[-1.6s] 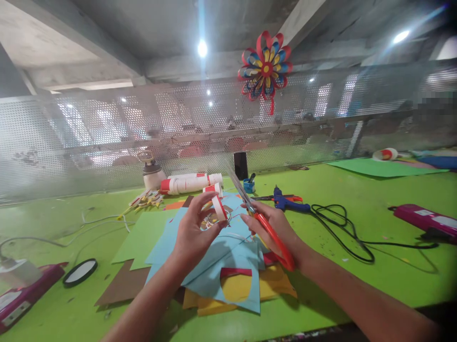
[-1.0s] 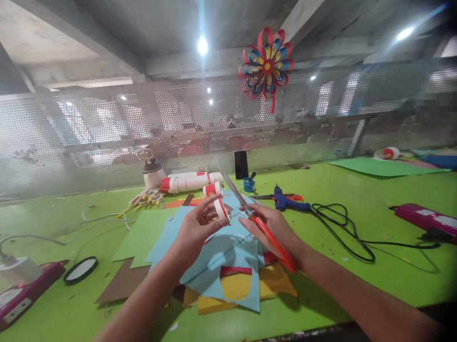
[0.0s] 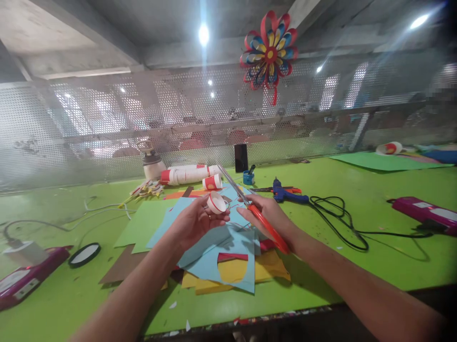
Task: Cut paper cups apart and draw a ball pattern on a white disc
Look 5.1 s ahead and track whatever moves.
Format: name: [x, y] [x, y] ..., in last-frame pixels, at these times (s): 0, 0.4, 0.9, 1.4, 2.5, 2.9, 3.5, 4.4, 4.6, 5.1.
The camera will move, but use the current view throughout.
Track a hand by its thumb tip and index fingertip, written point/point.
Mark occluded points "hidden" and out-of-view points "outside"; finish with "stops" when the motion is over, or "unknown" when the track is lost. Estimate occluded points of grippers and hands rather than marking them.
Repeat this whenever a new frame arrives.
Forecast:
white paper cup base with red stripe: [216, 203] [211, 200] [207, 198] [206, 197] [221, 207] [222, 206] [215, 203] stops
large red-handled scissors: [252, 208] [252, 209] [250, 213] [255, 204] [257, 204] [289, 215] [261, 204] [255, 216] stops
left hand: [211, 195]/[225, 201] [204, 192]/[220, 204] [200, 192]/[215, 200] [199, 191]/[214, 198] [229, 216]/[225, 197] [231, 216]/[228, 199] [207, 195]/[222, 198] [206, 192]/[223, 203] stops
right hand: [238, 211]/[238, 204] [235, 212]/[236, 207] [234, 217]/[235, 208] [239, 207]/[240, 203] [252, 203]/[253, 197] [282, 213]/[281, 208] [248, 204]/[246, 191] [244, 226]/[243, 206] stops

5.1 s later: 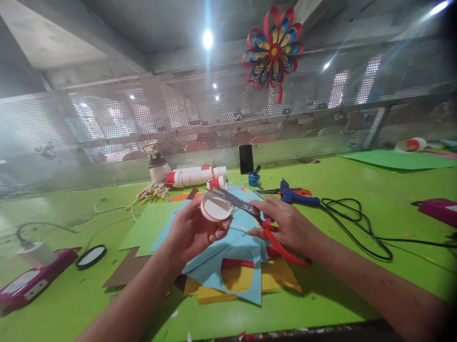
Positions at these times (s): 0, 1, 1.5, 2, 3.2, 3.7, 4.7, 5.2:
white paper cup base with red stripe: [216, 206] [211, 208] [209, 208] [207, 209] [213, 194] [210, 194] [216, 198] [219, 207]
large red-handled scissors: [262, 220] [262, 221] [262, 221] [264, 221] [270, 210] [268, 211] [265, 211] [262, 219]
left hand: [209, 196]/[225, 206] [206, 195]/[221, 209] [205, 195]/[220, 213] [204, 194]/[219, 210] [204, 190]/[214, 190] [223, 202]/[209, 184] [214, 199]/[221, 188] [208, 202]/[230, 202]
right hand: [249, 233]/[247, 207] [253, 235]/[250, 208] [252, 235]/[250, 208] [254, 233]/[250, 209] [263, 211]/[256, 200] [261, 215]/[256, 203] [262, 216]/[252, 202] [253, 227]/[250, 205]

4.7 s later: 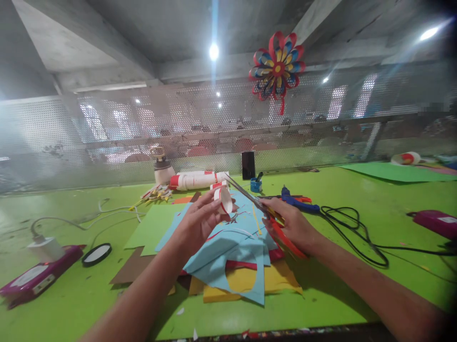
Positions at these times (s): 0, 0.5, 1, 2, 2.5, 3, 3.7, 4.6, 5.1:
white paper cup base with red stripe: [224, 199] [228, 208] [228, 206] [224, 202] [223, 202] [221, 203] [224, 206] [219, 206] [217, 205]
large red-handled scissors: [268, 215] [266, 222] [267, 224] stops
left hand: [222, 201]/[228, 191] [218, 203]/[237, 204] [218, 203]/[233, 198] [215, 200]/[227, 189] [214, 200]/[226, 192] [210, 196]/[225, 195] [213, 198]/[230, 201] [211, 196]/[229, 199] [210, 197]/[227, 204]
right hand: [265, 220]/[256, 206] [257, 229]/[255, 208] [255, 229]/[255, 210] [256, 228]/[255, 211] stops

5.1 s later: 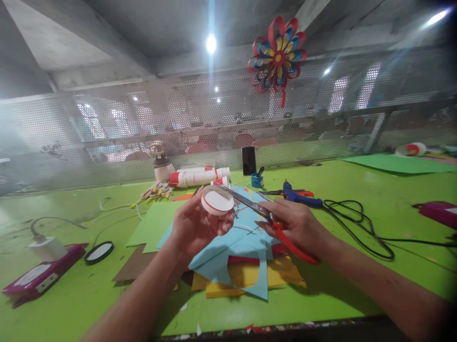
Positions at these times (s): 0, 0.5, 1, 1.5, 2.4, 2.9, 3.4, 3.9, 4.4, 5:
white paper cup base with red stripe: [217, 200] [214, 200] [211, 200] [209, 199] [213, 201] [214, 203] [215, 202] [234, 213] [243, 212] [239, 210]
large red-handled scissors: [272, 220] [272, 221] [273, 221] [272, 222] [271, 220] [272, 222] [275, 213] [280, 199] [279, 204] [278, 205]
left hand: [210, 193]/[228, 199] [208, 193]/[227, 205] [205, 191]/[221, 202] [204, 188]/[220, 202] [209, 189]/[226, 206] [210, 194]/[228, 212] [208, 188]/[229, 206] [230, 197]/[246, 220] [244, 212]/[244, 199] [245, 214]/[249, 207]
right hand: [261, 221]/[256, 210] [263, 221]/[256, 211] [264, 222]/[256, 212] [265, 221]/[257, 213] [268, 220]/[258, 213] [268, 220]/[258, 214] [270, 213]/[261, 204] [268, 204]/[265, 196] [263, 210]/[263, 201] [263, 209]/[261, 202]

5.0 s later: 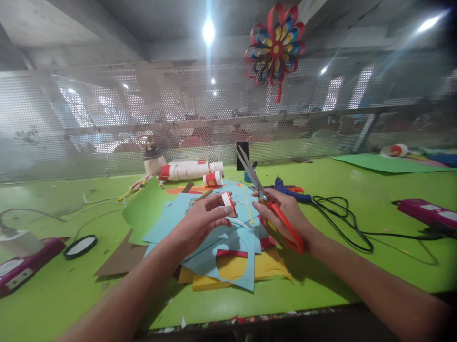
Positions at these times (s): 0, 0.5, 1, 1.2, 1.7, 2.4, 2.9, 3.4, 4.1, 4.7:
white paper cup base with red stripe: [229, 204] [222, 202] [212, 198] [210, 197] [209, 196] [211, 197] [209, 197] [208, 196] [205, 196] [208, 199]
large red-handled scissors: [268, 199] [263, 210] [259, 212] stops
left hand: [235, 208]/[239, 201] [218, 192]/[231, 203] [210, 184]/[222, 196] [208, 183]/[219, 194] [204, 184]/[217, 192] [204, 184]/[220, 195] [206, 185]/[217, 195] [205, 185]/[216, 190] [203, 184]/[211, 196] [207, 184]/[214, 200]
right hand: [253, 204]/[252, 197] [251, 211]/[249, 199] [254, 213]/[247, 206] [255, 213]/[246, 205] [261, 215]/[248, 206] [257, 216]/[246, 206] [261, 216]/[247, 205] [262, 216]/[247, 204] [260, 215]/[248, 202] [261, 214]/[248, 200]

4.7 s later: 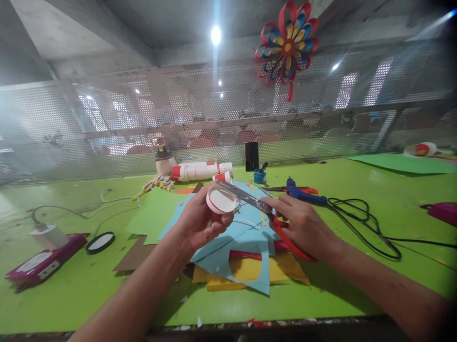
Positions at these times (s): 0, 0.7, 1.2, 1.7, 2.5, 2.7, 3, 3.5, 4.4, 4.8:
white paper cup base with red stripe: [221, 199] [219, 200] [219, 197] [224, 194] [232, 194] [232, 194] [232, 196] [231, 198] [224, 193] [225, 194]
large red-handled scissors: [271, 216] [273, 215] [280, 205] [279, 206] [276, 206] [276, 206] [276, 208] [278, 206] [272, 215] [272, 214]
left hand: [220, 184]/[228, 200] [220, 185]/[223, 206] [222, 186]/[227, 197] [219, 183]/[229, 188] [240, 201]/[234, 181] [241, 202]/[234, 181] [241, 203]/[237, 183] [225, 188]/[235, 191] [218, 180]/[227, 182] [218, 182]/[229, 184]
right hand: [275, 215]/[260, 201] [275, 215]/[262, 202] [276, 203]/[270, 198] [273, 207]/[267, 198] [273, 211]/[271, 201] [274, 210]/[273, 201] [271, 212]/[270, 203] [264, 212]/[264, 195] [261, 219]/[261, 203] [264, 217]/[262, 201]

